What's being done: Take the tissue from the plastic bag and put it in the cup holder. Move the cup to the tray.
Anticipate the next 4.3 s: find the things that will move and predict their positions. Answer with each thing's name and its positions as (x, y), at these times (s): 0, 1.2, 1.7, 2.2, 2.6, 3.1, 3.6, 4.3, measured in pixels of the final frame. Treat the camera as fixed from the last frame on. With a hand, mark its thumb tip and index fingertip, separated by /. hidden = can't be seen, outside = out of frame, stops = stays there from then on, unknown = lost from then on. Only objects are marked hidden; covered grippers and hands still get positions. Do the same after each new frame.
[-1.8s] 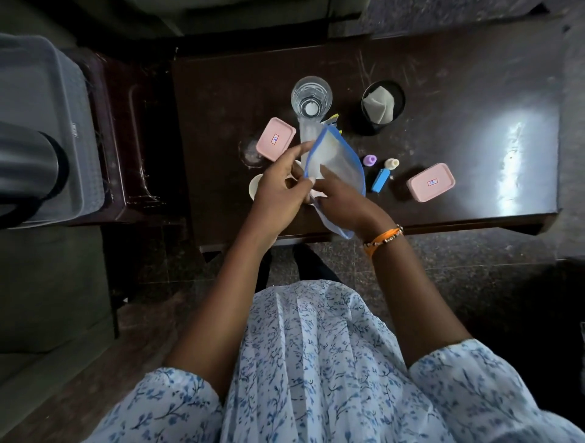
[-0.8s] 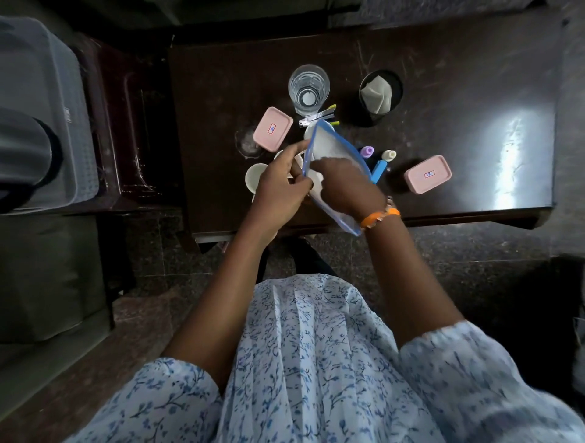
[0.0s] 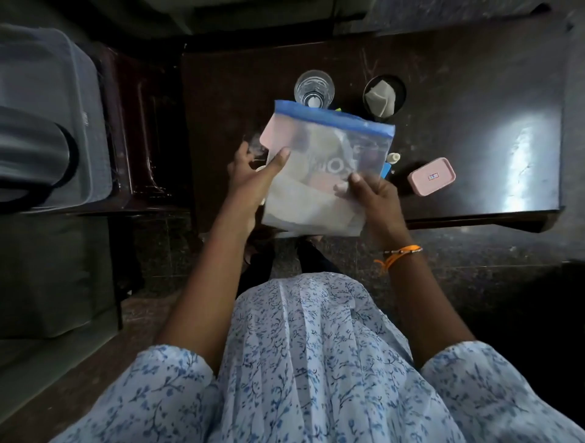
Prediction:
clear zip bag with blue seal: (325, 170) (378, 154) (467, 123) stops
black cup holder with tissue: (384, 98) (384, 98) (384, 98) (381, 96) (356, 83) (359, 82) (355, 90) (354, 87)
white cup: (268, 174) (268, 174) (268, 174) (268, 174) (268, 174) (268, 174) (268, 174) (257, 178)
left hand: (283, 150)/(255, 146) (322, 135)/(321, 133) (340, 143)/(346, 143) (317, 125)/(296, 102) (314, 127)/(294, 99) (312, 130)/(299, 101) (312, 132)/(299, 104) (282, 159)/(277, 156)
right hand: (350, 177)/(341, 183) (415, 165)/(420, 155) (445, 148)/(433, 144) (390, 106)/(387, 114) (369, 90)/(367, 98) (369, 91)/(366, 100) (364, 97)/(366, 103) (332, 145)/(334, 151)

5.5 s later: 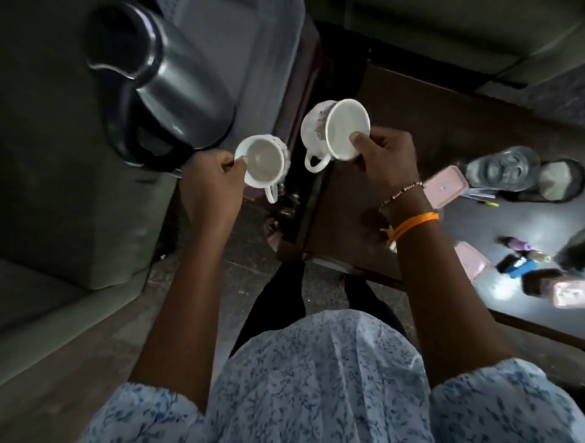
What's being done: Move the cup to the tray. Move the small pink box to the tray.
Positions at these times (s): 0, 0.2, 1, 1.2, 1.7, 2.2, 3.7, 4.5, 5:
white cup: (340, 130) (277, 100) (258, 102) stops
white cup: (262, 161) (224, 148) (240, 148) stops
white cup: (424, 231) (424, 231) (424, 231) (424, 231) (424, 231) (399, 231) (271, 48) (266, 52) (266, 52)
small pink box: (470, 261) (470, 261) (470, 261) (470, 261) (470, 261) (457, 255) (339, 108) (227, 20) (228, 21)
left hand: (243, 154)/(241, 170) (207, 144)/(204, 162) (226, 148)/(221, 141) (277, 167)/(279, 168) (402, 236)/(396, 235) (397, 227)/(394, 222) (259, 57)/(248, 53) (262, 109)/(244, 73) (258, 95)/(250, 61)
right hand: (352, 135)/(345, 155) (292, 102)/(290, 123) (281, 105)/(281, 103) (333, 146)/(325, 142) (478, 260)/(473, 252) (476, 272)/(472, 269) (356, 124)/(359, 122) outside (286, 29)/(271, 21)

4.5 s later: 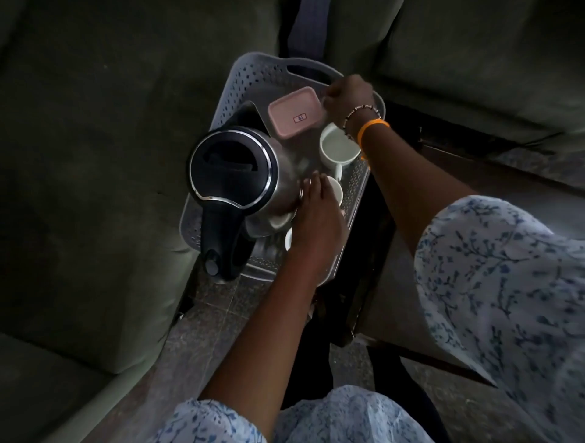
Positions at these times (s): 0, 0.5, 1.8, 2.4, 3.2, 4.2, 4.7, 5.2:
small pink box: outside outside outside outside (523, 296) (296, 109) (290, 110) (307, 127)
small pink box: (513, 271) (513, 271) (505, 272) (566, 333) (481, 287) (338, 232) (324, 241) (330, 237)
left hand: (337, 206)/(318, 169) (338, 196)/(329, 161) (498, 285)/(489, 273) (554, 337)/(551, 324) (458, 293)/(461, 285) (313, 239)/(313, 227) (301, 248)/(299, 237) (308, 243)/(307, 232)
right hand: (327, 94)/(326, 93) (364, 129)/(345, 118) outside outside (543, 330)/(545, 320) (322, 82)/(307, 76) (304, 93)/(286, 73) (314, 97)/(294, 92)

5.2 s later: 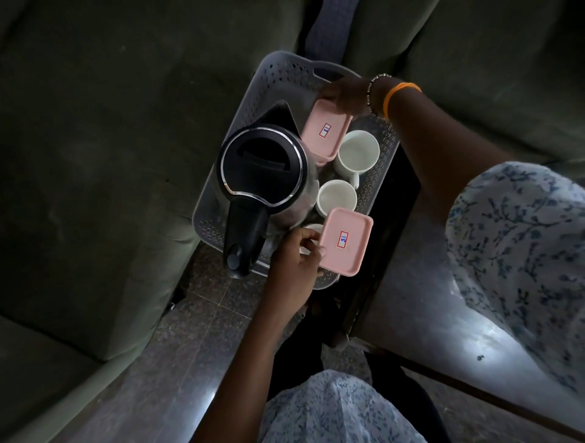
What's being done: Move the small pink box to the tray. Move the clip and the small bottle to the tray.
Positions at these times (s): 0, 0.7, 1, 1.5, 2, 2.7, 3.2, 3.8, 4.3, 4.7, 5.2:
small pink box: (345, 241) (374, 160) (300, 82) (293, 116) stops
grey clips with yellow tips: (534, 297) (534, 297) (534, 297) (534, 297) (534, 297) (534, 297) (538, 307) (504, 318) (389, 251) (353, 207) (373, 177)
small purple bottle: (567, 349) (567, 349) (567, 349) (567, 349) (567, 349) (567, 349) (544, 346) (514, 342) (426, 257) (393, 170) (385, 129)
left hand: (322, 245)/(323, 234) (353, 207)/(348, 191) (343, 229)/(353, 225) (331, 231)/(341, 227) (433, 269)/(454, 272) (541, 336)/(548, 315) (527, 321)/(523, 307) (493, 331)/(489, 324) (381, 273)/(375, 263) (350, 232)/(342, 227) (362, 205)/(358, 191)
right hand: (338, 102)/(317, 95) (384, 133)/(370, 119) (318, 56)/(309, 48) (330, 81)/(315, 73) (469, 273)/(455, 262) outside/(578, 359) (559, 357)/(547, 339) (521, 345)/(515, 338) (434, 263)/(430, 250) (401, 172)/(399, 164) (396, 124)/(389, 122)

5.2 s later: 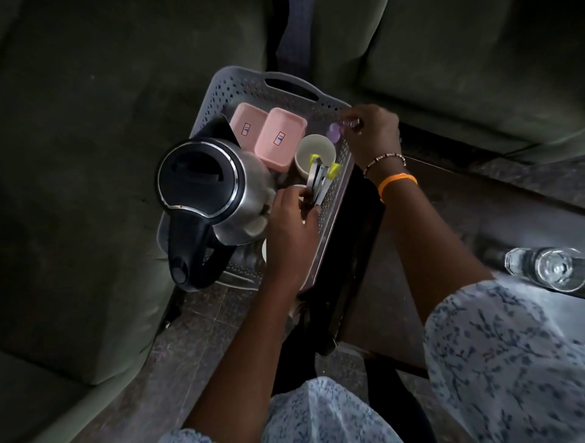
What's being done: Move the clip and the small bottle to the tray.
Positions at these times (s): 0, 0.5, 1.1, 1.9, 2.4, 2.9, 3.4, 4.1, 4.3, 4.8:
grey clips with yellow tips: (320, 178) (335, 125) (314, 118) (318, 123) stops
small purple bottle: (336, 131) (306, 124) stops
small cream bottle: (582, 350) (582, 350) (582, 350) (582, 350) (582, 350) (578, 349) (564, 353) (383, 222) (351, 166) (334, 140)
blue clip: (572, 362) (572, 362) (572, 362) (572, 362) (572, 362) (572, 362) (552, 357) (342, 225) (315, 199) (323, 172)
left hand: (317, 207)/(312, 193) (325, 187)/(309, 153) (311, 200)/(312, 179) (465, 277)/(467, 250) outside (581, 377)/(564, 354) (558, 372)/(547, 366) (348, 240)/(339, 234) (318, 213)/(315, 214) (319, 188)/(313, 176)
right hand: (346, 124)/(340, 122) (346, 115)/(350, 113) (327, 123)/(326, 110) (475, 267)/(466, 259) outside/(580, 375) outside/(582, 350) outside (401, 238)/(399, 220) (362, 178)/(362, 162) (330, 149)/(329, 158)

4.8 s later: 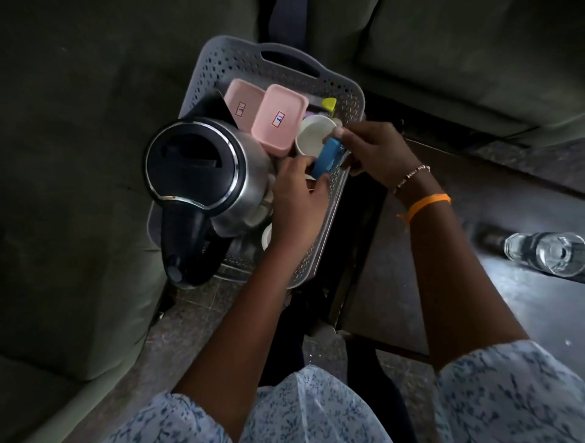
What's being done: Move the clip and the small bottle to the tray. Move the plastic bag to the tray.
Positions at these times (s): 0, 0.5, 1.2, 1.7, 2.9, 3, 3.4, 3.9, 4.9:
clear zip bag with blue seal: outside outside outside outside outside outside outside outside (458, 290)
blue clip: (328, 157) (294, 69) (265, 82) hidden hidden hidden hidden hidden hidden
left hand: (325, 174)/(317, 162) (319, 168)/(304, 139) (316, 175)/(316, 149) (469, 262)/(481, 255) (573, 299)/(556, 263) (583, 307)/(569, 272) outside outside/(583, 336) (438, 300)/(432, 292)
right hand: (337, 132)/(334, 141) (304, 73)/(311, 73) (334, 93)/(330, 93) (488, 268)/(482, 262) outside outside outside outside (497, 326)/(490, 311)

